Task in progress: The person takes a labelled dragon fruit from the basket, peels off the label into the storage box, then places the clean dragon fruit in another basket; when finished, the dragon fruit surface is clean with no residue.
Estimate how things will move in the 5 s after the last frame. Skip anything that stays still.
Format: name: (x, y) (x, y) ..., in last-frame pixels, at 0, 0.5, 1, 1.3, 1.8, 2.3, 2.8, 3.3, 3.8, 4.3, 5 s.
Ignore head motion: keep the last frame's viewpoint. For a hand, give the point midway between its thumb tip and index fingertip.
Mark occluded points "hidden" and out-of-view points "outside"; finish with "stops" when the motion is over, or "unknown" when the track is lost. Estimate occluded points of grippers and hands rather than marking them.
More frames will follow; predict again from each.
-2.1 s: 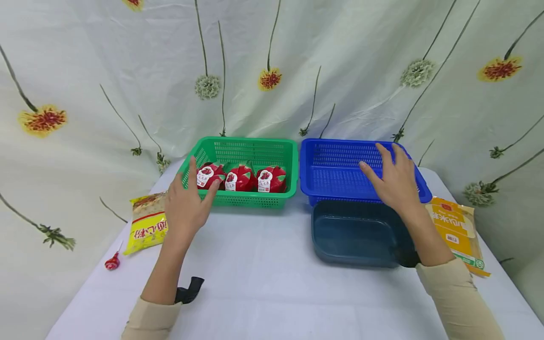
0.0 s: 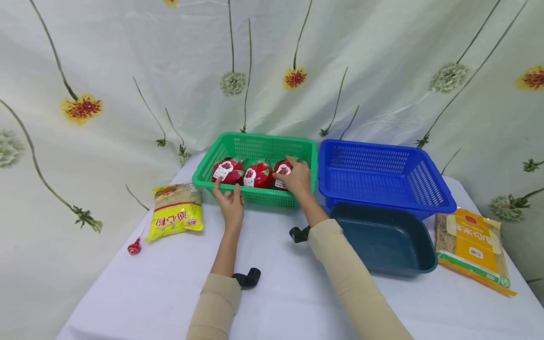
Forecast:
red dragon fruit: (285, 174) (298, 163) (302, 239) (292, 251) (287, 250) (287, 248) (286, 244) (284, 239) (283, 238) stops
white fruit label sticker: (282, 175) (298, 167) (312, 248) (300, 257) (293, 254) (292, 254) (294, 249) (293, 239) (292, 239) (291, 235) (294, 238)
left hand: (218, 180) (219, 179) (221, 180) (221, 179) (221, 180) (222, 180) (252, 198) (275, 236) (273, 235) (269, 231) (273, 233)
right hand: (269, 164) (281, 153) (287, 239) (275, 251) (267, 247) (284, 241) (285, 240) (284, 232) (285, 231) (293, 228) (296, 228)

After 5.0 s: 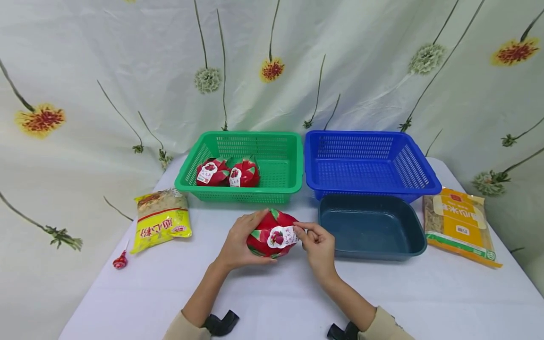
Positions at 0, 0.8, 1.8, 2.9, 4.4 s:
white fruit label sticker: (282, 237) (296, 247) (363, 228) (362, 232) (363, 233)
right hand: (284, 227) (301, 234) (352, 218) (348, 229) (400, 173)

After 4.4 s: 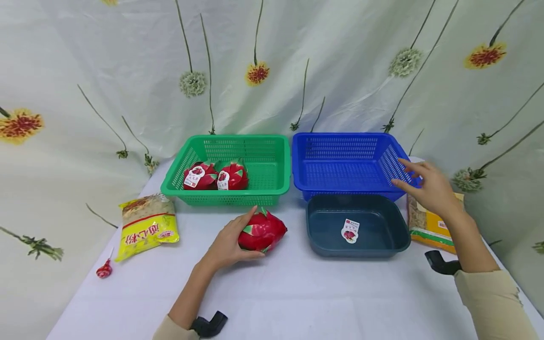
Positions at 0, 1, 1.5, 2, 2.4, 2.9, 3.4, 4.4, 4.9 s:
red dragon fruit: (261, 231) (271, 218) (321, 121) (344, 139) (340, 160) (339, 169) (342, 169) (377, 170) (373, 172)
left hand: (250, 230) (259, 222) (310, 127) (337, 135) (335, 156) (333, 166) (332, 166) (358, 168) (270, 135)

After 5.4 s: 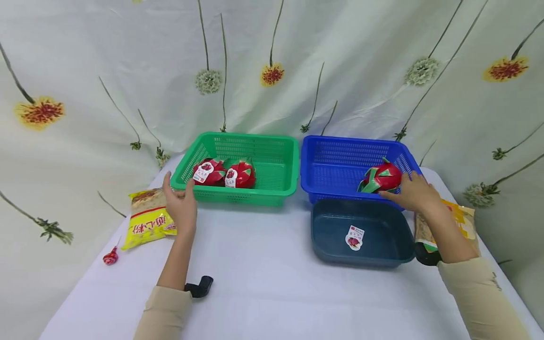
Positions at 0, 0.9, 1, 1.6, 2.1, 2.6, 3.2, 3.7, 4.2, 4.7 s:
red dragon fruit: (241, 176) (241, 176) (240, 178) (242, 176) (260, 152) (275, 227) (271, 244) (270, 240) (268, 238) (257, 231)
white fruit label sticker: (231, 178) (231, 178) (230, 182) (234, 178) (256, 157) (283, 246) (280, 253) (282, 247) (281, 244) (269, 233)
left hand: (170, 173) (191, 184) (190, 184) (190, 184) (191, 183) stops
right hand: (378, 183) (222, 159) (221, 164) (227, 165) (248, 139) (258, 225) (251, 246) (265, 224) (266, 238) (255, 229)

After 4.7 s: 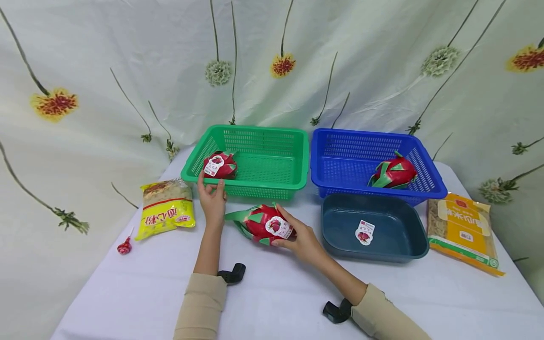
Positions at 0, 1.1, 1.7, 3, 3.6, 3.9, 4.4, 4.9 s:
red dragon fruit: (266, 226) (264, 231) (262, 229) (278, 230) stops
white fruit label sticker: (279, 228) (273, 232) (272, 229) (351, 214) (376, 236) (371, 233) stops
left hand: (202, 174) (257, 227) (255, 225) (270, 227) stops
right hand: (264, 224) (264, 227) (272, 220) (356, 203) (361, 224) (358, 228) stops

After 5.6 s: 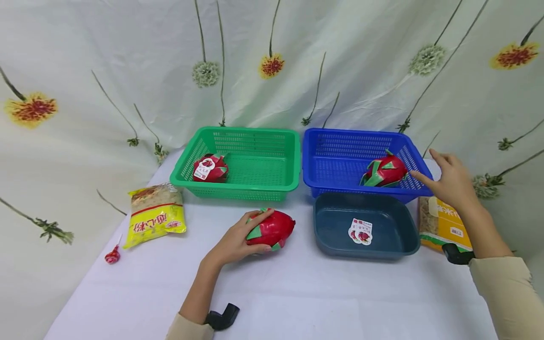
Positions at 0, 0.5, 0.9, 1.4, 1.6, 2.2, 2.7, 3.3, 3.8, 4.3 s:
red dragon fruit: (270, 230) (268, 226) (306, 159) (352, 143) (351, 154) (350, 168) (349, 167) stops
left hand: (261, 229) (261, 226) (293, 159) (343, 132) (345, 142) (347, 161) (344, 159) (342, 146) (216, 152) (203, 183)
right hand: (410, 162) (405, 174) (405, 174) (405, 173) (406, 173) (405, 174) (405, 174) (404, 174) (404, 174) (387, 177)

